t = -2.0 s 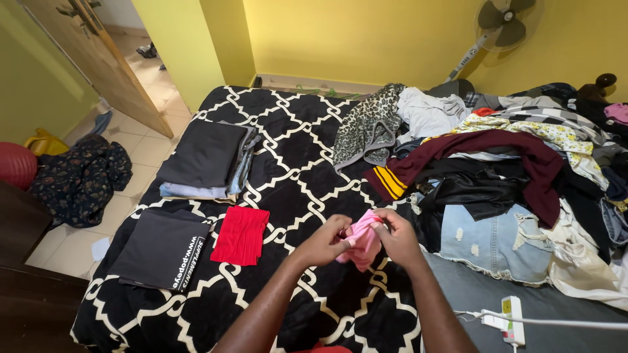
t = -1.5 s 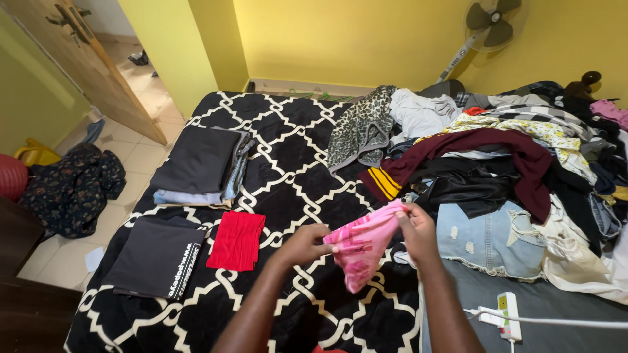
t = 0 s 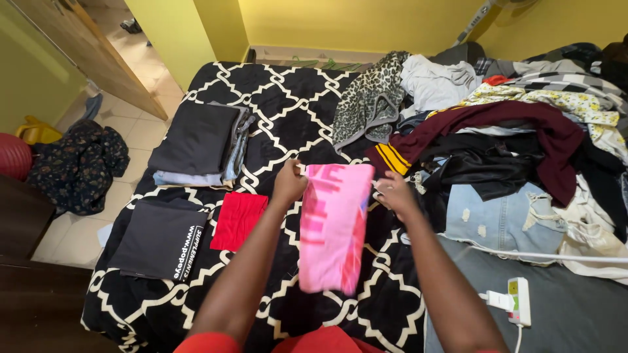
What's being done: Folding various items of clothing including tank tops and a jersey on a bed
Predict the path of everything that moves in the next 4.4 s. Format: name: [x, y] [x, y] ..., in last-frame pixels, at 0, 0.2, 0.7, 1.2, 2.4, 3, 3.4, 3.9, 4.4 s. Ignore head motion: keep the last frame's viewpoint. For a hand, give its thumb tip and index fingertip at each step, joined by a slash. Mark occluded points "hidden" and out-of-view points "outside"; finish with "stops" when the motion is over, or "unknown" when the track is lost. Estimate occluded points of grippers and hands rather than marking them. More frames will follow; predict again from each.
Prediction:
pink tank top with red print: [335, 227] [326, 223] [326, 221] [325, 242] [329, 214] [323, 233] [286, 234] [235, 217] [231, 217]
left hand: [305, 179]/[299, 163] [306, 222]/[292, 208] [309, 269]/[307, 270] [298, 287]/[298, 290] [311, 223]/[300, 222] [304, 238]/[307, 240] [260, 237]/[266, 226] [208, 251]/[223, 246] [223, 239]/[217, 241]
right hand: [377, 187]/[387, 174] [367, 223]/[367, 218] [348, 262]/[346, 265] [346, 291]/[343, 295] [348, 230]/[358, 231] [341, 252]/[343, 250] [301, 248]/[301, 239] [277, 273]/[278, 263] [326, 278]/[325, 277]

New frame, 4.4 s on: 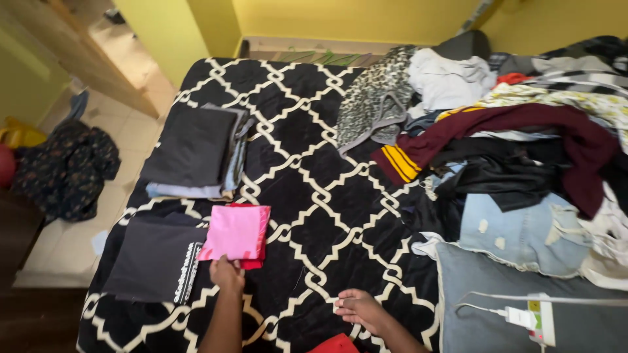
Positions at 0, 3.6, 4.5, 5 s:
pink tank top with red print: [235, 233] [239, 261] stops
maroon jersey with yellow 72: [510, 119] [411, 209] [355, 259] [355, 253]
left hand: [227, 255]/[220, 257] [302, 294]/[302, 293] [333, 291]/[337, 284] [382, 328]/[390, 301]
right hand: [340, 300]/[338, 297] [431, 278]/[430, 290] outside [371, 301]/[375, 265]

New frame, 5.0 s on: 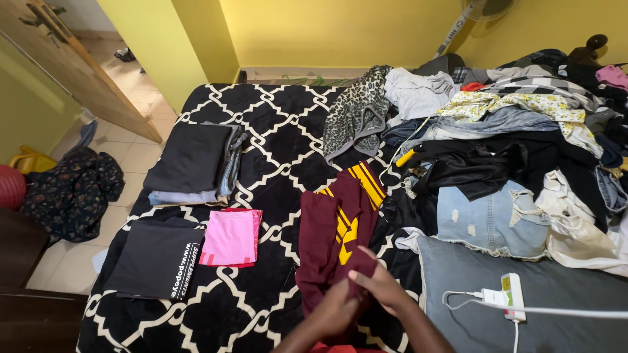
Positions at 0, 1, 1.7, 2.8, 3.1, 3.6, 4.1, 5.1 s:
maroon jersey with yellow 72: [339, 240] [379, 238] [345, 229] [348, 267] [353, 267] [339, 225] [357, 224] [360, 232]
left hand: [360, 298]/[368, 274] [312, 277]/[312, 271] [273, 169]/[274, 174] [314, 291]/[314, 287] [298, 299]/[305, 286] [323, 189]/[329, 179] [336, 176]/[352, 165] [347, 180]/[353, 179]
right hand: [351, 275]/[356, 248] [474, 224]/[482, 204] [516, 185]/[520, 176] [360, 252]/[352, 249] [410, 219]/[411, 203] [400, 224]/[415, 186] [361, 191]/[364, 178] [365, 174]/[372, 185]

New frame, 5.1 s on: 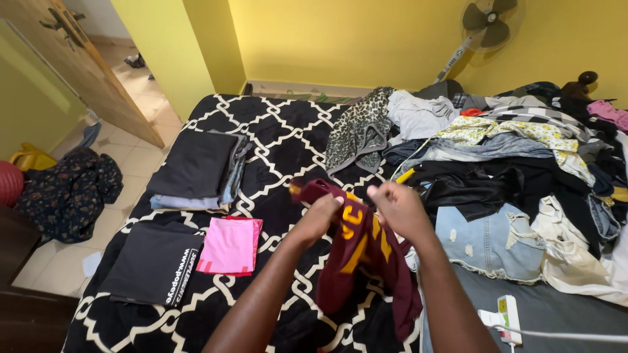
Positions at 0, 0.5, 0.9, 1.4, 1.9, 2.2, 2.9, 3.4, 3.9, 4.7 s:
maroon jersey with yellow 72: [361, 250] [349, 266] [340, 272] [351, 263] [354, 252] [368, 255] [351, 185] [356, 193] [344, 242] [342, 271]
left hand: [350, 198]/[355, 198] [352, 216]/[348, 219] [345, 215]/[338, 220] [335, 215]/[340, 215] [329, 222]/[320, 218] [303, 213]/[309, 201] [258, 127]/[260, 114] [272, 88]/[251, 103] [302, 187]/[304, 192] [340, 214]/[338, 218]
right hand: [369, 194]/[375, 204] [352, 238]/[355, 230] [343, 262]/[346, 259] [331, 252]/[355, 233] [372, 231]/[372, 219] [391, 238]/[398, 211] [530, 154]/[531, 134] [488, 102]/[485, 97] [410, 191]/[405, 192] [340, 224]/[338, 208]

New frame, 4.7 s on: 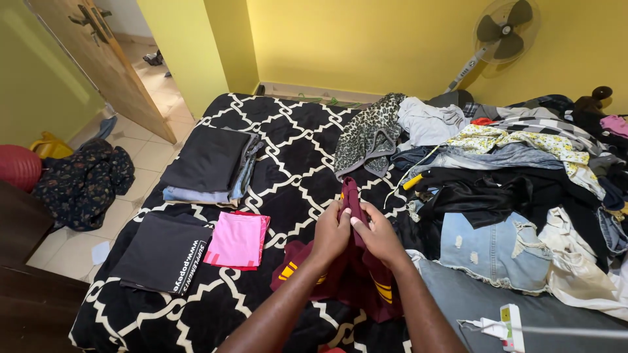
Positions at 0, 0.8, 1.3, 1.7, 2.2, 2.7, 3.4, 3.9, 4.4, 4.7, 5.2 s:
maroon jersey with yellow 72: [348, 265] [348, 275] [349, 270] [357, 261] [362, 207] [341, 184] [342, 147] [399, 136] [368, 154] [327, 215] [322, 230]
left hand: [349, 209]/[347, 214] [368, 227]/[363, 215] [342, 230]/[334, 206] [355, 225]/[361, 199] [363, 132]/[363, 110] [366, 101]/[369, 81] [290, 76]/[288, 65] [291, 57]/[276, 38] [310, 38]/[302, 35] [300, 158]/[287, 146] [300, 302]/[287, 298]
right hand: [349, 219]/[347, 204] [354, 238]/[353, 199] [378, 250]/[351, 215] [403, 218]/[369, 173] [417, 167]/[428, 137] [372, 203]/[369, 174] [512, 150]/[508, 121] unknown

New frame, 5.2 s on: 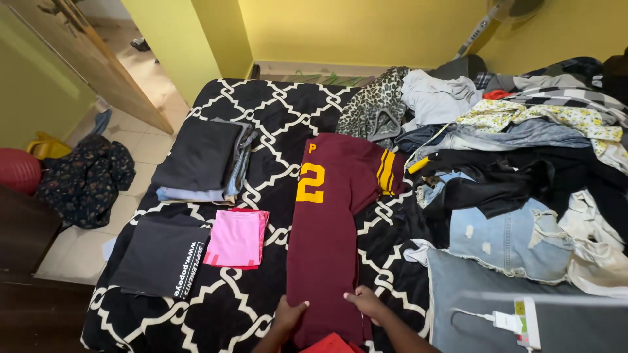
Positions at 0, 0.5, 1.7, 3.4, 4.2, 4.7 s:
maroon jersey with yellow 72: [326, 226] [325, 231] [325, 244] [327, 217] [320, 216] [318, 210]
left hand: [306, 301]/[294, 296] [298, 306]/[295, 299] [281, 342]/[285, 340] unknown
right hand: [346, 293]/[355, 298] [342, 310]/[347, 319] [348, 344]/[352, 342] [388, 177]/[391, 171] [328, 202]/[330, 171] [324, 185]/[327, 167]

